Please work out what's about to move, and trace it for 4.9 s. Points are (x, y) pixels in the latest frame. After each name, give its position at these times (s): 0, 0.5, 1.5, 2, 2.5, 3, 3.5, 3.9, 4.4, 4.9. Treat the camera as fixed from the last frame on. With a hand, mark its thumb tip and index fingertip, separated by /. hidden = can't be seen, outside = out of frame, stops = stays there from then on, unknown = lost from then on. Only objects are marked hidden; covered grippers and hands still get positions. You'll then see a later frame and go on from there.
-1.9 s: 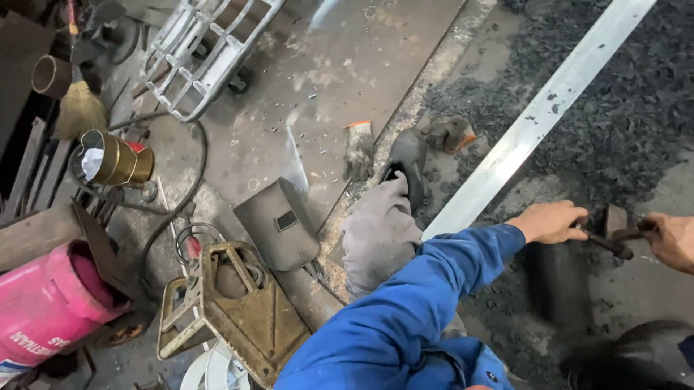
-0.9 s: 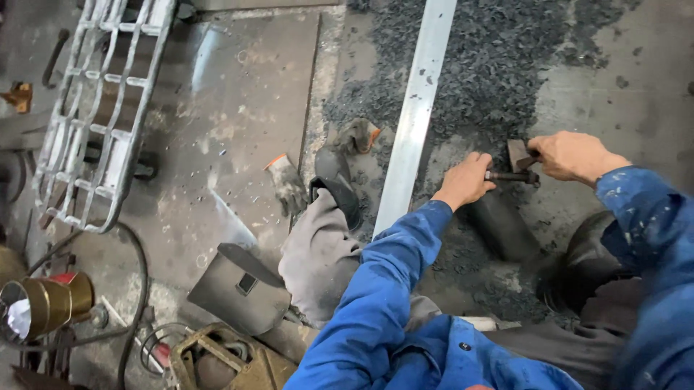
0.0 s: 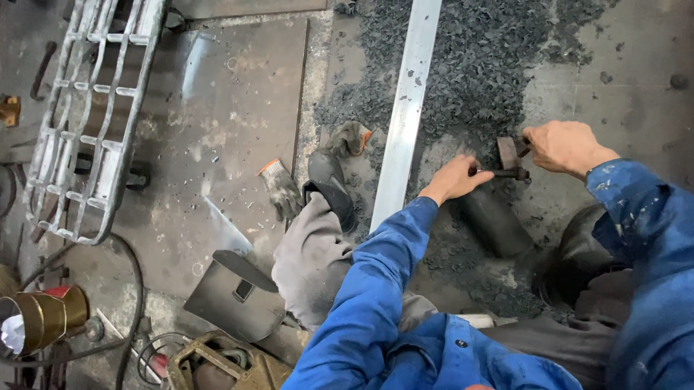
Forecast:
left hand: (488, 176)/(477, 167) (488, 182)/(478, 165) (488, 180)/(482, 165) (489, 175)/(483, 168) (483, 161)/(472, 168) (482, 166)/(471, 171) (488, 177)/(476, 166) stops
right hand: (540, 147)/(535, 142) (540, 146)/(535, 142) (530, 163)/(528, 151) (532, 149)/(526, 139) (527, 145)/(522, 135) (522, 153)/(526, 144) (529, 161)/(536, 157) (528, 156)/(544, 152) (531, 165)/(539, 160) (538, 155)/(546, 154)

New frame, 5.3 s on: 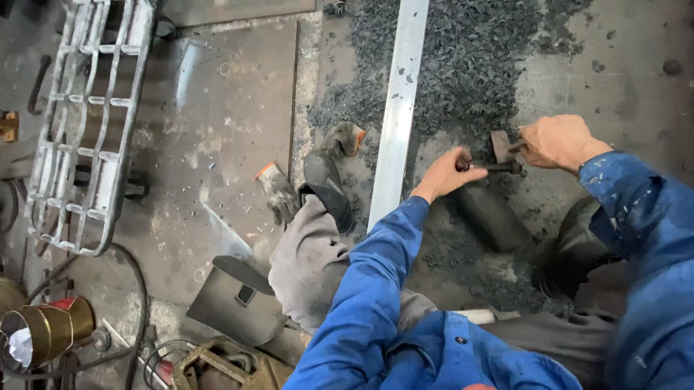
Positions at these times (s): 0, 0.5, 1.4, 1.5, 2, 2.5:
right hand: (527, 147)/(536, 146) (521, 154)/(531, 149) (523, 151)/(534, 147) (519, 152)/(529, 150) (515, 160)/(524, 156) (528, 155)/(530, 148)

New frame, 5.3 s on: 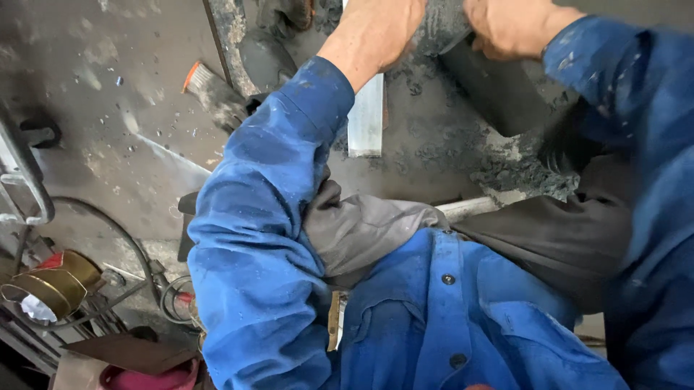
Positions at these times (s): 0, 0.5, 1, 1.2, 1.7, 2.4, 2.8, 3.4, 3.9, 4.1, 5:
right hand: (466, 52)/(479, 41) (477, 47)/(477, 48) (486, 21)/(481, 36) (472, 41)/(470, 40) (464, 44)/(468, 28) (464, 34)/(464, 36) (473, 28)/(477, 18) (464, 31)/(471, 10) (462, 41)/(459, 34) (466, 38)/(478, 18) (460, 42)/(463, 20)

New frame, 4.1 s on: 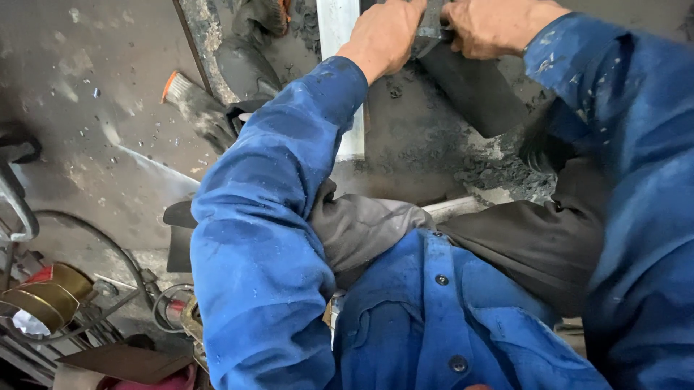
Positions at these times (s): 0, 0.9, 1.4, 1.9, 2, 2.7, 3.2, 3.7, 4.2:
dark steel bolt tool with side handle: (432, 32) (431, 32) (431, 36) (432, 40) (432, 40) (433, 40) (431, 40) (431, 39) (414, 38)
left hand: (399, 32)/(415, 9) (399, 34)/(416, 7) (400, 34)/(415, 14) (406, 36)/(417, 16) (404, 37)/(417, 16) (404, 39)/(415, 18) (408, 36)/(415, 22) (408, 45)/(419, 24) (397, 40)/(404, 24)
right hand: (453, 44)/(464, 24) (448, 48)/(450, 26) (455, 53)/(454, 33) (458, 54)/(452, 36) (455, 56)/(450, 40) (455, 58)/(447, 35) (453, 56)/(453, 43) (456, 50)/(456, 43) (448, 50)/(447, 40)

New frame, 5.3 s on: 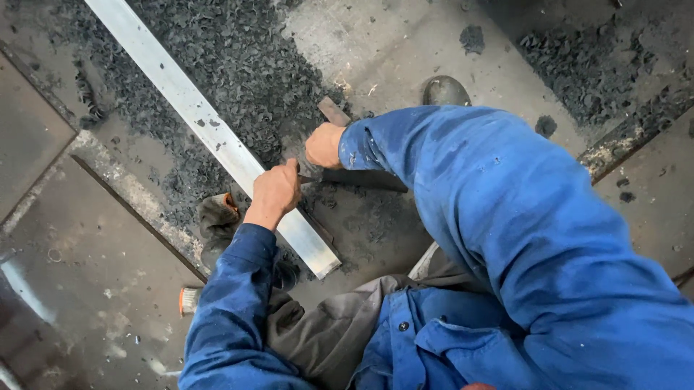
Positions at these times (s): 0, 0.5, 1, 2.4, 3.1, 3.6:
dark steel bolt tool with side handle: (307, 170) (267, 166) (290, 172) (279, 156) (286, 172) (272, 159)
left hand: (296, 178)/(291, 171) (273, 168)/(270, 158) (293, 182)/(297, 171) (275, 166)/(270, 155) (264, 169)/(240, 145) (276, 169)/(243, 144)
right hand: (324, 162)/(326, 158) (285, 176)/(286, 164) (294, 176)/(274, 157) (282, 168)/(271, 147) (290, 190)/(287, 179) (276, 172)/(261, 148)

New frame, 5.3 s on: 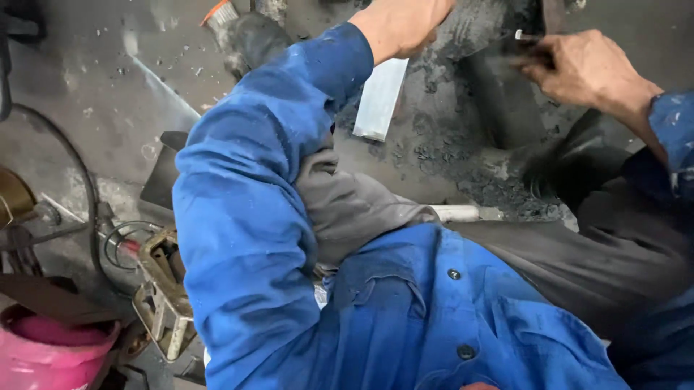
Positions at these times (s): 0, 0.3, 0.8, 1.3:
dark steel bolt tool with side handle: (531, 41) (541, 42) (548, 44) (563, 36)
left hand: (429, 34)/(437, 14) (410, 49)/(413, 37) (411, 51)/(414, 34) (400, 33)/(402, 18)
right hand: (528, 72)/(536, 57) (533, 92)/(540, 77) (544, 91)/(547, 79) (576, 72)/(574, 60)

